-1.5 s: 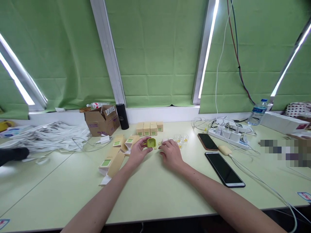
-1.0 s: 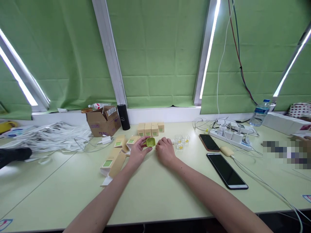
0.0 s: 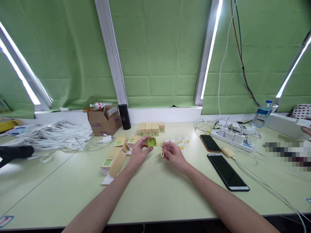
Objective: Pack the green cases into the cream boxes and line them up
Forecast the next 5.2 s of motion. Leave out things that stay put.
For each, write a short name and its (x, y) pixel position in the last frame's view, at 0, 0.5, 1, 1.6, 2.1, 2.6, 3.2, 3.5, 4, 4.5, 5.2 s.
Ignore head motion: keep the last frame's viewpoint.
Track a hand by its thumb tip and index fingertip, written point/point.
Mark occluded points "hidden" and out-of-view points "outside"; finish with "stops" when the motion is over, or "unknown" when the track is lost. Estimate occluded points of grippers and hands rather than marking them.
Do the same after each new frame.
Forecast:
green plastic case: (152, 142) (155, 144) (156, 146) (158, 148) (159, 150) stops
small yellow ring piece: (163, 154) (164, 146) (164, 144) (162, 147) (162, 149) hidden hidden hidden (161, 150) (158, 149) (158, 150)
left hand: (153, 147)/(150, 137) (155, 150)/(155, 140) (157, 152)/(156, 142) (158, 153)/(158, 143) (160, 155)/(161, 145) (161, 156)/(162, 146) (162, 158)/(162, 146) (162, 158)/(162, 147) (161, 156)/(159, 144) (156, 149)/(157, 148) (158, 149)/(157, 153)
right hand: (162, 150)/(163, 149) (165, 146)/(164, 145) (166, 144)/(166, 144) (165, 148)/(164, 148) (166, 149)/(162, 149) (165, 150)/(162, 152) (164, 151)/(162, 155) (165, 152)/(161, 153) (164, 156)/(159, 144) (165, 154)/(163, 145) (164, 155)/(162, 145)

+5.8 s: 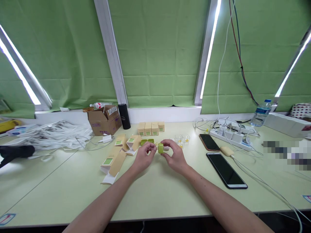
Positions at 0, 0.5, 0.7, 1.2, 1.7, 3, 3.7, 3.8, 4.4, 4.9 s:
left hand: (156, 147)/(155, 151) (155, 147)/(155, 151) (154, 147)/(154, 150) (157, 150)/(157, 142) (158, 151)/(159, 143) (158, 151)/(159, 143) (158, 151)/(159, 143) (158, 150)/(159, 143) (156, 147)/(156, 146) (153, 145)/(156, 154)
right hand: (163, 153)/(161, 144) (164, 153)/(162, 144) (164, 152)/(162, 143) (165, 151)/(161, 141) (164, 152)/(159, 148) (164, 151)/(159, 150) (164, 152)/(157, 150) (164, 152)/(158, 149) (165, 152)/(161, 141) (162, 153)/(159, 143)

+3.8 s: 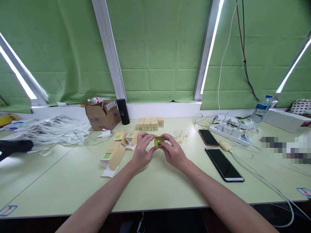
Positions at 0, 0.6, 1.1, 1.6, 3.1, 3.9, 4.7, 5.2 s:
green plastic case: (159, 141) (158, 140) (158, 143) (159, 144) (152, 135) (154, 137) (156, 140) (157, 141)
small yellow ring piece: hidden (158, 146) (156, 144) hidden hidden hidden (151, 141) (153, 142)
white rounded insert: hidden hidden hidden hidden (168, 134) (165, 139) (161, 141) (162, 142)
left hand: (157, 145)/(158, 137) (155, 142)/(155, 141) (152, 140)/(155, 148) (157, 147)/(161, 140) (151, 137)/(150, 131) (152, 137)/(155, 133) (157, 141)/(156, 135) (158, 143)/(157, 137)
right hand: (163, 146)/(157, 144) (164, 147)/(160, 136) (161, 148)/(158, 137) (162, 144)/(160, 137) (171, 134)/(169, 132) (164, 142)/(165, 137) (162, 141)/(160, 137) (161, 141)/(159, 137)

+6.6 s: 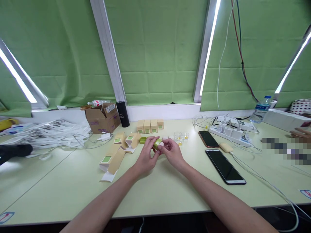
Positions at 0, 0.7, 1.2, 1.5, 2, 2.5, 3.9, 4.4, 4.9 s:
white rounded insert: (160, 146) (159, 143) (159, 146) (159, 146) (159, 146) (158, 146) (160, 143) (158, 139) (160, 142)
left hand: (158, 149)/(160, 138) (158, 144)/(157, 137) (159, 145)/(161, 139) (159, 146)/(161, 138) (160, 144)/(159, 140) (161, 145)/(160, 140) (159, 149)/(160, 138) (158, 144)/(159, 140) (156, 142)/(160, 150)
right hand: (158, 145)/(162, 144) (158, 149)/(160, 142) (162, 148)/(157, 143) (162, 148)/(156, 143) (163, 148)/(156, 140) (164, 149)/(155, 142) (161, 147)/(160, 138) stops

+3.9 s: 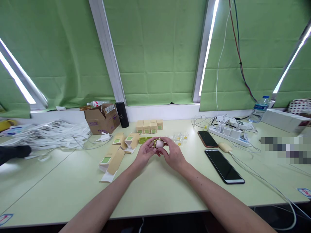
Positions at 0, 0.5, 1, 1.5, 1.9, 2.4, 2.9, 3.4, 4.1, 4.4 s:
green plastic case: (157, 143) (158, 144) (159, 144) (158, 145) (161, 142) (156, 143) (150, 138) (151, 139) (148, 138) (146, 139)
small yellow ring piece: hidden hidden (159, 147) (157, 145) (158, 142) (152, 143) hidden hidden hidden hidden
white rounded insert: (159, 144) (158, 140) (159, 142) (161, 145) (162, 147) (160, 142) (155, 138) (155, 139) (153, 138) (152, 138)
clear cover with yellow sticker: (178, 141) (178, 141) (178, 141) (178, 141) (178, 141) (178, 141) (178, 141) (177, 140) (161, 147) (162, 147)
left hand: (158, 149)/(159, 139) (157, 144)/(158, 141) (155, 143)/(159, 151) (154, 141)/(159, 154) (158, 147)/(155, 137) (159, 147)/(156, 138) (154, 143)/(151, 135) (155, 144)/(152, 135) (152, 141)/(150, 133) (151, 141)/(149, 133)
right hand: (160, 148)/(160, 138) (162, 148)/(162, 138) (162, 148)/(160, 139) (160, 151)/(159, 140) (160, 147)/(161, 140) (162, 145)/(162, 140) (173, 144)/(183, 134) (175, 143)/(180, 138) (159, 153)/(159, 141) (158, 152)/(159, 141)

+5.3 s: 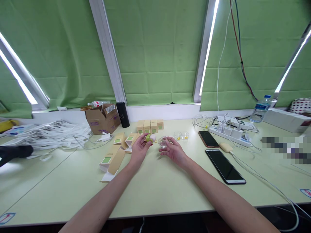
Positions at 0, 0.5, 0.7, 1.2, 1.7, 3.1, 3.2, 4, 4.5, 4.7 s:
green plastic case: (148, 138) (154, 141) (156, 141) (156, 143) (156, 143) (160, 142) (160, 143) (159, 141) (161, 143) (163, 144)
white rounded insert: (153, 137) (158, 143) (160, 144) (160, 146) (160, 147) (161, 145) (160, 145) (160, 143) (162, 142) (164, 142)
left hand: (152, 140)/(149, 134) (156, 145)/(154, 136) (157, 146)/(155, 137) (157, 148)/(155, 140) (156, 148)/(155, 141) (159, 148)/(157, 139) (159, 148)/(158, 139) (158, 146)/(157, 138) (157, 149)/(157, 140) (158, 151)/(159, 141)
right hand: (166, 141)/(166, 140) (160, 149)/(163, 143) (159, 149)/(162, 143) (159, 151)/(162, 144) (163, 148)/(162, 145) (160, 147)/(163, 139) (160, 149)/(163, 139) stops

